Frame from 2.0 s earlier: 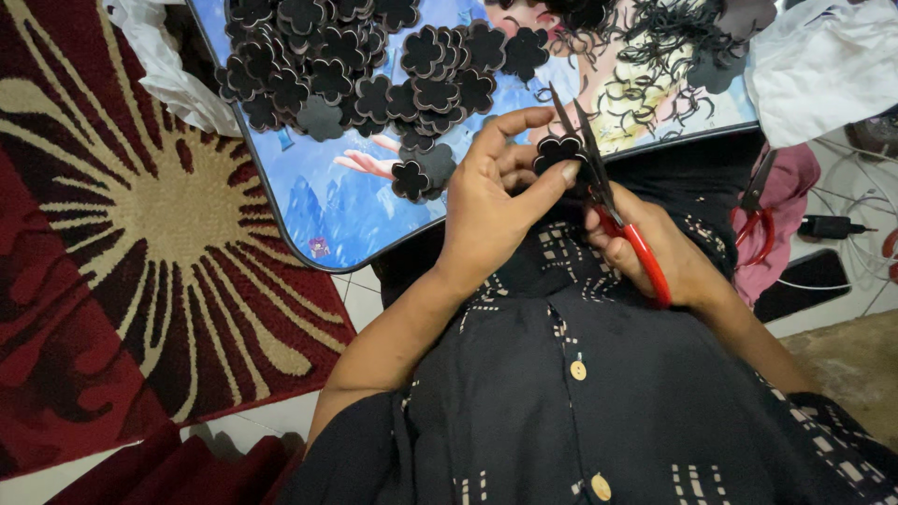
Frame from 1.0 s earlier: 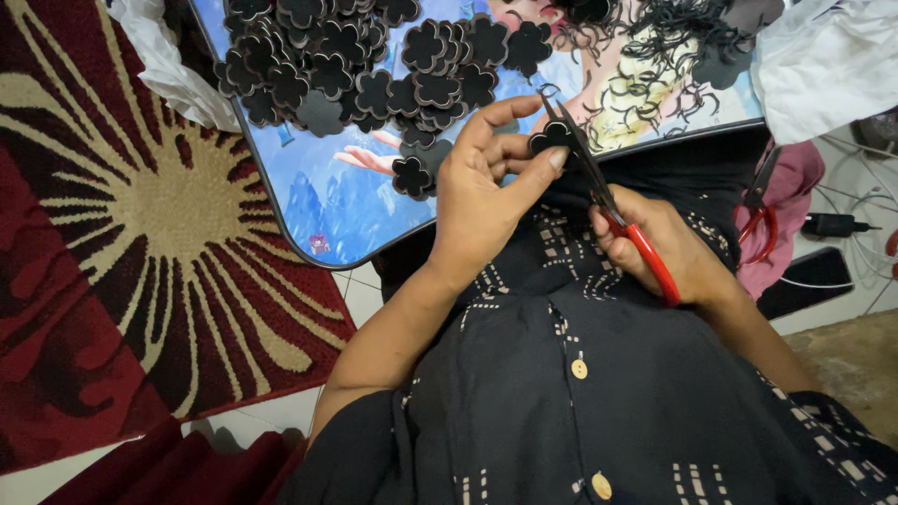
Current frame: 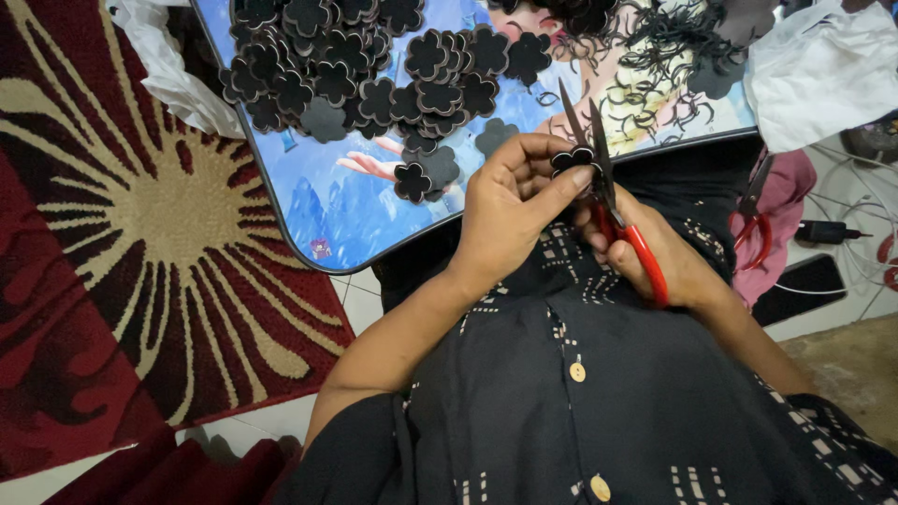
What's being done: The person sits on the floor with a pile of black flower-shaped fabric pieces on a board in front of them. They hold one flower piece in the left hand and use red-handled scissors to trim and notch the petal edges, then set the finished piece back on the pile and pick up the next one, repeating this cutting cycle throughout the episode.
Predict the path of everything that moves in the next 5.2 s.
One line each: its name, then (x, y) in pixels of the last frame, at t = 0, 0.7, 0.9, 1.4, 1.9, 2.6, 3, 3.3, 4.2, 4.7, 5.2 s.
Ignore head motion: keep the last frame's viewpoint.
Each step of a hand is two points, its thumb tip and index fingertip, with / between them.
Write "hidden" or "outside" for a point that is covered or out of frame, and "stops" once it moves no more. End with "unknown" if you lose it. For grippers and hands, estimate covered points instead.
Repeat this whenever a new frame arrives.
black fabric flower: (574, 166) (582, 168) (578, 167) (555, 155) (553, 160) (559, 163) (558, 161) (557, 158) (545, 150) (554, 151) (568, 167)
left hand: (577, 177)/(569, 154) (585, 180)/(577, 158) (584, 176)/(575, 155) (564, 162)/(567, 138) (560, 169)/(555, 143) (568, 173)/(558, 139) (568, 175)/(555, 137) (565, 172)/(550, 131) (552, 161)/(533, 123) (554, 160)/(541, 126) (574, 175)/(563, 147)
right hand: (614, 247)/(574, 202) (616, 249)/(581, 190) (611, 243)/(592, 221) (606, 245)/(590, 218) (608, 260)/(581, 214) (610, 255)/(580, 204) (610, 252)/(589, 220) (604, 250)/(598, 229) (597, 251)/(608, 241) (609, 255)/(589, 225) (610, 246)/(584, 215)

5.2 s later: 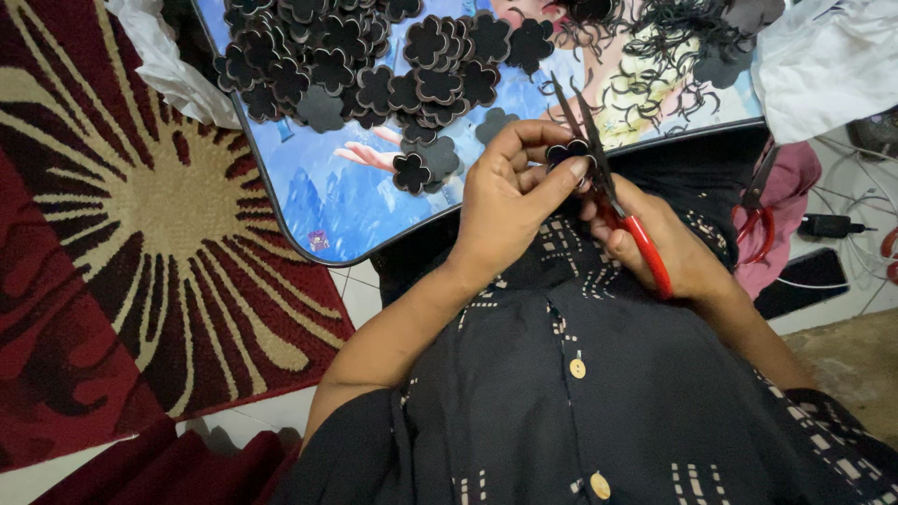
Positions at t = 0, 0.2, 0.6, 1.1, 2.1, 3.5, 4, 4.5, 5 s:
red-handled scissors: (612, 203) (614, 202) (612, 203) (614, 204) (694, 138) (601, 210) (601, 207) (614, 187) (605, 203)
black fabric flower: (570, 159) (574, 163) (570, 163) (569, 163) (579, 182) (548, 160) (558, 164) (563, 158) (556, 160)
left hand: (576, 167)/(565, 138) (581, 171)/(571, 144) (577, 171)/(567, 146) (577, 171)/(567, 143) (581, 196)/(583, 166) (546, 165)/(532, 139) (560, 171)/(544, 145) (564, 162)/(551, 140) (559, 163)/(539, 144)
right hand: (611, 239)/(586, 208) (612, 237)/(585, 204) (605, 238)/(597, 218) (601, 238)/(600, 219) (608, 177)/(636, 162) (598, 253)/(576, 215) (598, 247)/(576, 210) (615, 230)/(583, 196) (603, 244)/(577, 194)

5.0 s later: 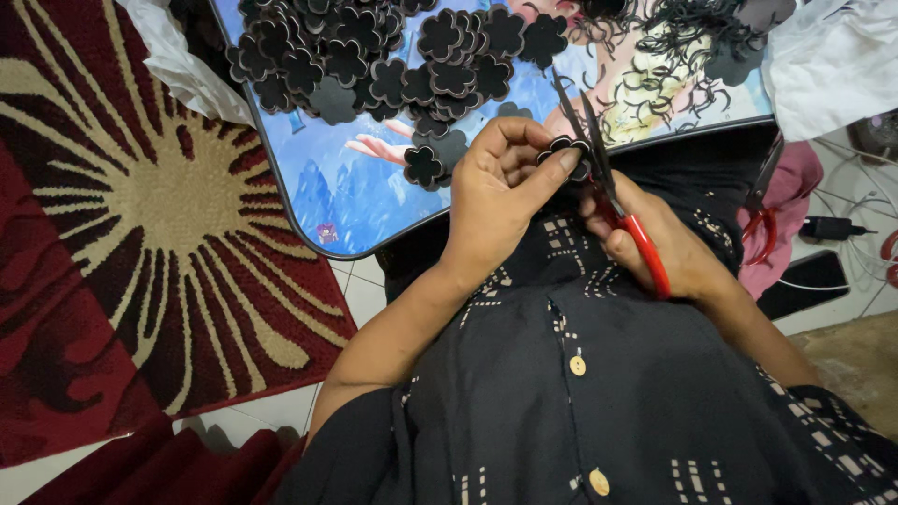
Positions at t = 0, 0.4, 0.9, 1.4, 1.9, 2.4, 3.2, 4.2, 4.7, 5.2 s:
red-handled scissors: (612, 201) (611, 200) (612, 201) (616, 202) (630, 169) (628, 164) (623, 168) (641, 165) (644, 159) (618, 196)
black fabric flower: (564, 157) (564, 157) (560, 156) (554, 150) (546, 117) (548, 118) (552, 128) hidden hidden hidden
left hand: (567, 161)/(547, 142) (566, 159)/(548, 141) (564, 158)/(545, 139) (556, 155)/(541, 127) (469, 114)/(513, 86) (469, 114)/(515, 89) (548, 131)/(537, 88) (483, 8)/outside (524, 149)/(519, 111) (515, 127)/(515, 106)
right hand: (611, 241)/(583, 193) (608, 237)/(596, 213) (600, 235)/(601, 220) (601, 232)/(608, 224) (636, 194)/(608, 205) (647, 190)/(605, 201) (634, 196)/(600, 209) (651, 197)/(618, 208) (659, 189)/(621, 199) (616, 226)/(627, 230)

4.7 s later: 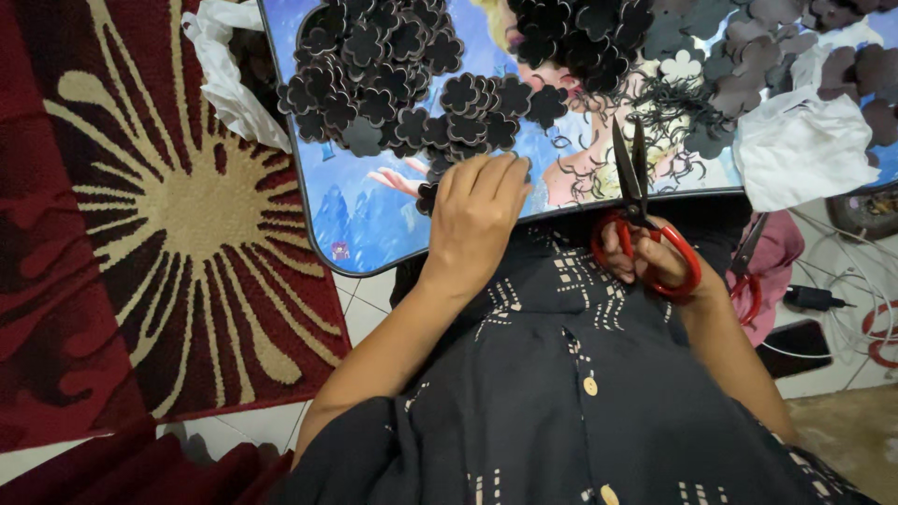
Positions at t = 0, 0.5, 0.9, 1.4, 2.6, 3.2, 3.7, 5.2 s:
red-handled scissors: (637, 215) (612, 247) (678, 227) (646, 220) (616, 252) stops
black fabric flower: (516, 168) (527, 158) (552, 184) (583, 201) (578, 198) (585, 203) (591, 206) (578, 203)
left hand: (527, 194)/(525, 161) (520, 174)/(522, 156) (533, 180)/(532, 174) (557, 189)/(570, 187) (576, 206)/(566, 185) (585, 212)/(572, 192) (589, 216)/(576, 197) (580, 217)/(569, 189)
right hand: (649, 244)/(615, 250) (608, 274)/(619, 279) (665, 256)/(666, 268) (606, 241)/(615, 229) (607, 287)/(589, 255) (615, 290)/(584, 237) (613, 282)/(587, 242) (616, 289)/(605, 274)

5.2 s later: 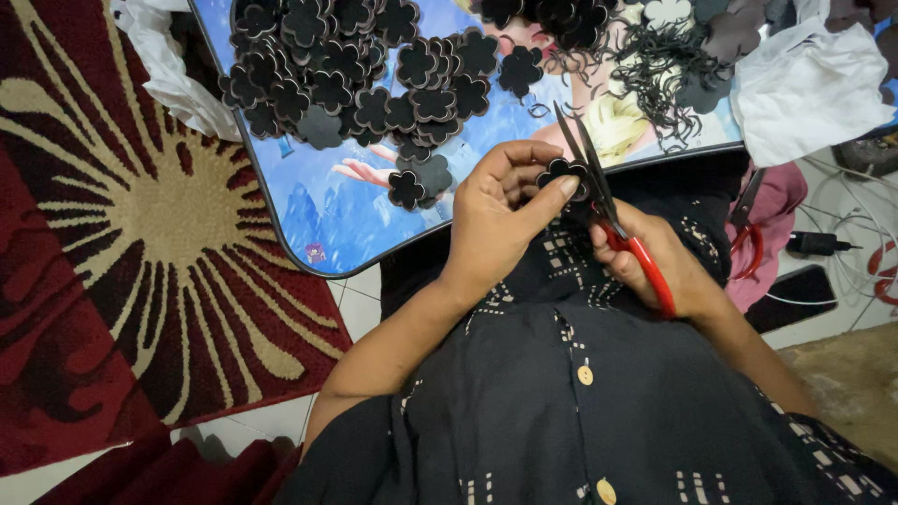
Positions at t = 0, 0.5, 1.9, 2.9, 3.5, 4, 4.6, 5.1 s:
left hand: (568, 187)/(554, 157) (557, 178)/(542, 143) (568, 185)/(555, 146) (575, 181)/(560, 140) (577, 185)/(563, 141) (571, 185)/(555, 136) (562, 178)/(544, 130) (577, 184)/(558, 145)
right hand: (612, 260)/(600, 242) (612, 262)/(609, 251) (610, 260)/(607, 244) (616, 258)/(584, 211) (616, 258)/(590, 219) (610, 256)/(602, 236) (608, 258)/(611, 247) (617, 258)/(591, 228)

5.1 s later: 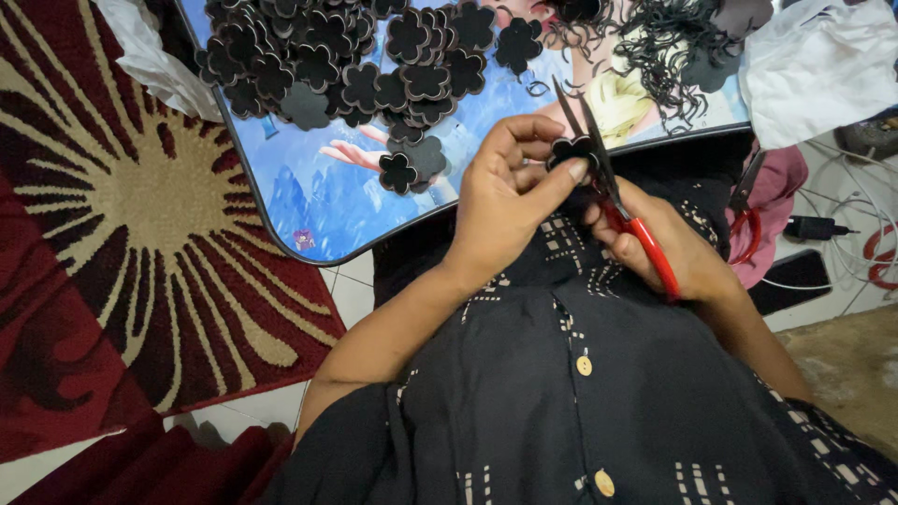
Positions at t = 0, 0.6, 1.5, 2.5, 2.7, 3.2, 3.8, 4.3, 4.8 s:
black fabric flower: (572, 156) (581, 162) (557, 153) (559, 149) (560, 150) (557, 148) (556, 147) (566, 152) (570, 155)
left hand: (575, 167)/(556, 126) (583, 173)/(574, 149) (565, 160)/(569, 140) (566, 164)/(551, 130) (569, 164)/(552, 131) (568, 164)/(551, 130) (558, 156)/(553, 132) (566, 160)/(561, 138) (571, 163)/(570, 140)
right hand: (615, 244)/(588, 213) (623, 247)/(581, 195) (612, 250)/(583, 198) (606, 252)/(585, 211) (606, 249)/(587, 212) (600, 246)/(598, 222) (619, 243)/(586, 201) (608, 242)/(582, 198) (607, 240)/(579, 180)

